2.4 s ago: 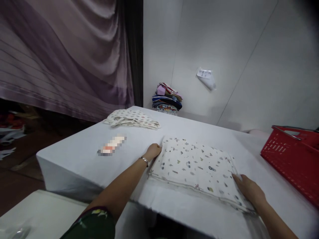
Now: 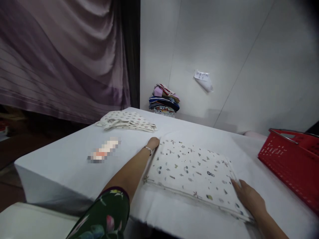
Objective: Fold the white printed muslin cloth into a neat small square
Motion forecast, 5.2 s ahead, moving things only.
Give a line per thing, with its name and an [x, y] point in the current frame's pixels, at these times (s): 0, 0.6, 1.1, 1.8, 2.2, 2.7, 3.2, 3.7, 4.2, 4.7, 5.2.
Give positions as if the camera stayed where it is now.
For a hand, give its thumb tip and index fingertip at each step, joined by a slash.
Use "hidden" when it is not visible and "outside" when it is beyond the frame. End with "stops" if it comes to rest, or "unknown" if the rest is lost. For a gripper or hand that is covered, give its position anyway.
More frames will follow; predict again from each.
white printed muslin cloth: [194, 173] [195, 173] [195, 172] [191, 170] [190, 170] [190, 169] [187, 170] [182, 169] stops
left hand: [161, 142]/[159, 141] [161, 144]/[158, 149] [159, 143]/[157, 150] [161, 149]/[157, 154] [160, 153]/[155, 155] stops
right hand: [232, 181]/[235, 183] [233, 180]/[237, 187] [231, 178]/[235, 175] [209, 180]/[208, 171] [190, 173]/[191, 163] [182, 169]/[183, 160] [186, 149]/[189, 144] [199, 150]/[204, 146] [212, 154]/[216, 151] [226, 155]/[226, 157] [226, 154]/[227, 156]

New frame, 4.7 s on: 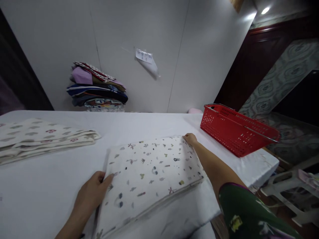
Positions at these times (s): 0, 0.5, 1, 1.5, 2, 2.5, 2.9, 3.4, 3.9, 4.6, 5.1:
white printed muslin cloth: [150, 174] [150, 173] [150, 173] [150, 172] [155, 170] [161, 171] [162, 172] [165, 169] [182, 157] stops
left hand: [113, 174]/[107, 181] [113, 173]/[106, 180] [112, 173]/[105, 180] [114, 173]/[108, 179] [116, 172]/[109, 178] [117, 195]/[107, 192] [118, 197]/[115, 195] [127, 187]/[125, 176] [205, 162]/[196, 152] [178, 173]/[174, 163] [179, 175]/[175, 165]
right hand: [184, 137]/[184, 138] [183, 136]/[184, 137] [185, 135]/[185, 137] [183, 151]/[184, 144] [186, 165]/[183, 157] [178, 182]/[173, 169] [164, 179]/[161, 164] [155, 178]/[153, 164] [200, 148]/[185, 161] [191, 151]/[184, 153] [201, 161]/[200, 163]

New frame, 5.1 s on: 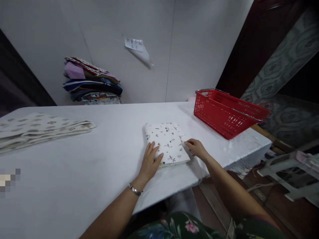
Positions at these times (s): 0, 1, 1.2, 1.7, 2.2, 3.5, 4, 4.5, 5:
white printed muslin cloth: [166, 142] [166, 142] [166, 142] [169, 138] [169, 140] [171, 139] [171, 141] [164, 147] [143, 149]
left hand: [161, 154]/[160, 147] [163, 158]/[161, 150] [163, 158]/[161, 149] [166, 162]/[163, 148] [169, 163]/[168, 150] [162, 162]/[164, 158] [163, 163]/[162, 158] [127, 139]/[133, 143] [104, 149]/[112, 154]
right hand: [185, 143]/[185, 145] [183, 152]/[186, 153] [182, 150]/[185, 150] [185, 132]/[186, 128] [185, 140]/[185, 138] [189, 144]/[187, 140] [186, 136]/[184, 131] [141, 127]/[135, 119] [90, 188]/[90, 172]

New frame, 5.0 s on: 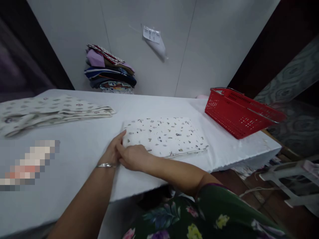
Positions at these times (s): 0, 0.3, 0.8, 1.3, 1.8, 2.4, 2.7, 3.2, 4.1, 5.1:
white printed muslin cloth: [161, 136] [159, 139] [160, 139] [165, 138] [166, 138] [166, 139] [164, 139] [159, 141] [160, 144] [157, 138]
left hand: [128, 132]/[133, 137] [127, 138]/[128, 136] [124, 139]/[123, 137] [142, 151]/[143, 148] [150, 162]/[150, 160] [142, 160]/[138, 167] [144, 147]/[140, 140] [139, 141]/[135, 133] [133, 121]/[127, 125] [127, 119]/[118, 118]
right hand: [120, 161]/[119, 149] [163, 154]/[161, 143] [178, 159]/[175, 149] [173, 156]/[169, 155] [173, 156]/[170, 158] [174, 159]/[171, 163] [174, 144]/[171, 139] [178, 132]/[178, 124] [184, 123]/[187, 123] [181, 118]/[183, 113]

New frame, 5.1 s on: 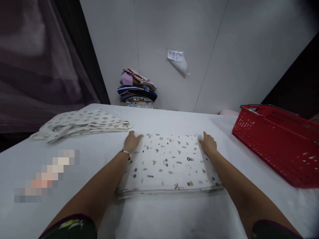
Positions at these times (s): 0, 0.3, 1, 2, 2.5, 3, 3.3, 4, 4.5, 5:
white printed muslin cloth: [169, 161] [168, 163] [178, 164] [200, 161] [198, 157] [197, 156] [198, 156] [199, 157] [198, 157] [189, 164]
left hand: [141, 135]/[134, 133] [136, 145]/[126, 139] [135, 159]/[131, 159] [200, 159]/[195, 150] [206, 168]/[202, 159] [217, 188]/[213, 180] [212, 190]/[213, 178] [191, 185]/[191, 177] [191, 185]/[189, 177] [166, 177]/[169, 168]
right hand: [201, 140]/[203, 133] [192, 153]/[191, 145] [166, 166]/[167, 156] unknown

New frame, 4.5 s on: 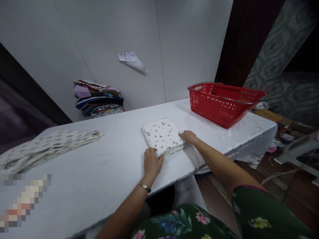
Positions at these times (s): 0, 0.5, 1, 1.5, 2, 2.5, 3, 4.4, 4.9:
white printed muslin cloth: [163, 135] [156, 143] [156, 144] [154, 144] [154, 144] [155, 144] [156, 143] [149, 147] [138, 149]
left hand: [160, 155]/[157, 151] [138, 158]/[139, 150] [143, 154]/[143, 147] [163, 160]/[161, 152] [170, 164]/[166, 156] [166, 161]/[168, 159] [161, 153]/[162, 151] [131, 146]/[129, 141] [137, 163]/[135, 155]
right hand: [179, 134]/[183, 136] [172, 146]/[176, 147] [168, 134]/[171, 134] [164, 125]/[166, 125] [164, 125]/[164, 123] [169, 126]/[169, 122] [169, 126]/[169, 122] unknown

